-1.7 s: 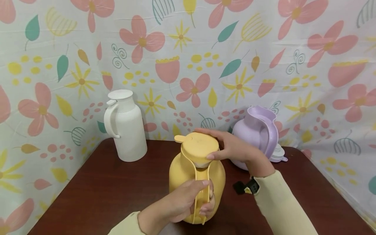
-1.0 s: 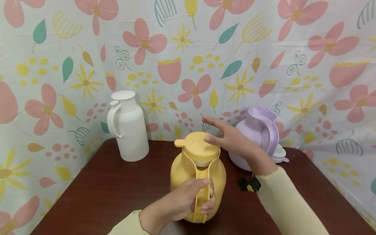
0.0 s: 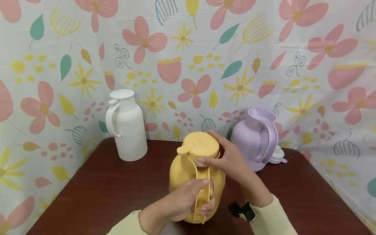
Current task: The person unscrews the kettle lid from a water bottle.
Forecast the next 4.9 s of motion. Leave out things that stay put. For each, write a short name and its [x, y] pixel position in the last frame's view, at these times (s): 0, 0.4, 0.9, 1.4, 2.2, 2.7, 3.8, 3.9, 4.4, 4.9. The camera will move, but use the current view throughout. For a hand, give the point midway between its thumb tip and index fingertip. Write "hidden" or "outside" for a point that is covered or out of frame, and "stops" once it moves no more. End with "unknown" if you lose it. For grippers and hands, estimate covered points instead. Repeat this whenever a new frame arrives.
right hand: [209, 143] [209, 143] [210, 137] [216, 141] [212, 145] [215, 143] [212, 146] [212, 146] [212, 144] [211, 141]

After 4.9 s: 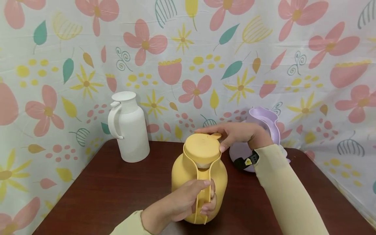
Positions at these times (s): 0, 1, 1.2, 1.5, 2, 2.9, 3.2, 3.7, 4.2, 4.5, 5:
yellow and white screw lid: [202, 149] [202, 148] [202, 148] [202, 148] [202, 148] [202, 146] [202, 144] [202, 140] [207, 135] [214, 133] [233, 136]
right hand: [212, 141] [214, 147] [212, 145] [212, 144] [211, 143] [212, 141] [211, 138] [212, 133] [216, 128] [225, 125] [245, 127]

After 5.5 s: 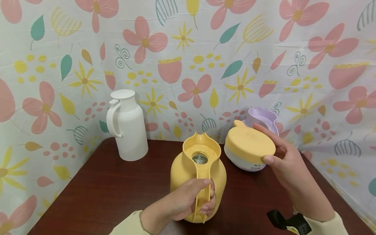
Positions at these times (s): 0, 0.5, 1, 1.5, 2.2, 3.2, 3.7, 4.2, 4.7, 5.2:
yellow and white screw lid: [249, 148] [257, 153] [262, 160] [256, 171] [252, 184] [244, 196] [242, 194] [242, 201] stops
right hand: [263, 139] [270, 145] [275, 152] [267, 163] [262, 176] [244, 191] [238, 191] [234, 192] [246, 197] [251, 198]

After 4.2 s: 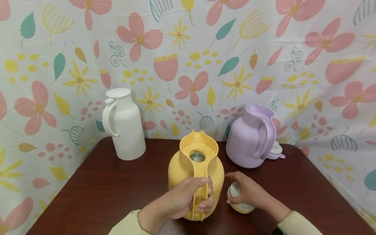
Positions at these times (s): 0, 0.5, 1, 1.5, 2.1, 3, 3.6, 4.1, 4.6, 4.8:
yellow thermos jug: [196, 178] [197, 178] [197, 179] [197, 179] [197, 178] [196, 174] [194, 165] [191, 158] [187, 152] [186, 149]
yellow and white screw lid: [240, 198] [241, 197] [242, 197] [242, 197] [242, 197] [241, 196] [233, 189] [223, 178] [217, 170] [215, 166]
left hand: [214, 187] [214, 188] [215, 185] [216, 186] [216, 208] [212, 205] [208, 190] [205, 180] [201, 171] [198, 167]
right hand: [232, 189] [244, 194] [249, 195] [249, 196] [249, 195] [247, 195] [239, 188] [230, 178] [224, 170] [222, 167]

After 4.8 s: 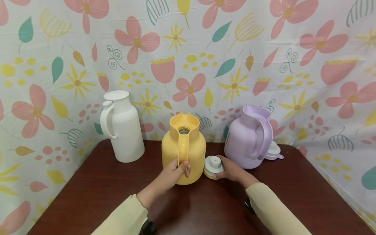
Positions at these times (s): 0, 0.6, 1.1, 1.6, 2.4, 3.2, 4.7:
yellow thermos jug: [184, 150] [181, 143] [181, 139] [180, 136] [181, 133] [181, 133] [180, 130]
yellow and white screw lid: [213, 167] [210, 158] [209, 154] [208, 151] stops
left hand: [195, 167] [191, 156] [189, 148] [189, 143] [191, 139] [191, 138] [147, 150]
right hand: [220, 167] [215, 158] [214, 153] [214, 150] [214, 148] [214, 148] [216, 136]

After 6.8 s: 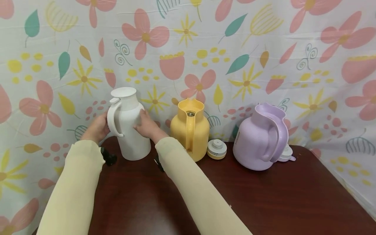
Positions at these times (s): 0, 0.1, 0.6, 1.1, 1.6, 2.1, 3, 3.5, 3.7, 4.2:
white thermos jug: [130, 125] [130, 125] [131, 127] [132, 134] [135, 142] [140, 153] [153, 164] [164, 167] [169, 168] [182, 169]
left hand: [122, 108] [121, 108] [121, 114] [120, 121] [122, 131] [126, 143] [139, 158] [151, 160] [156, 160] [170, 161]
right hand: [144, 116] [145, 117] [147, 118] [150, 124] [153, 133] [159, 143] [175, 155] [187, 158] [193, 159] [206, 161]

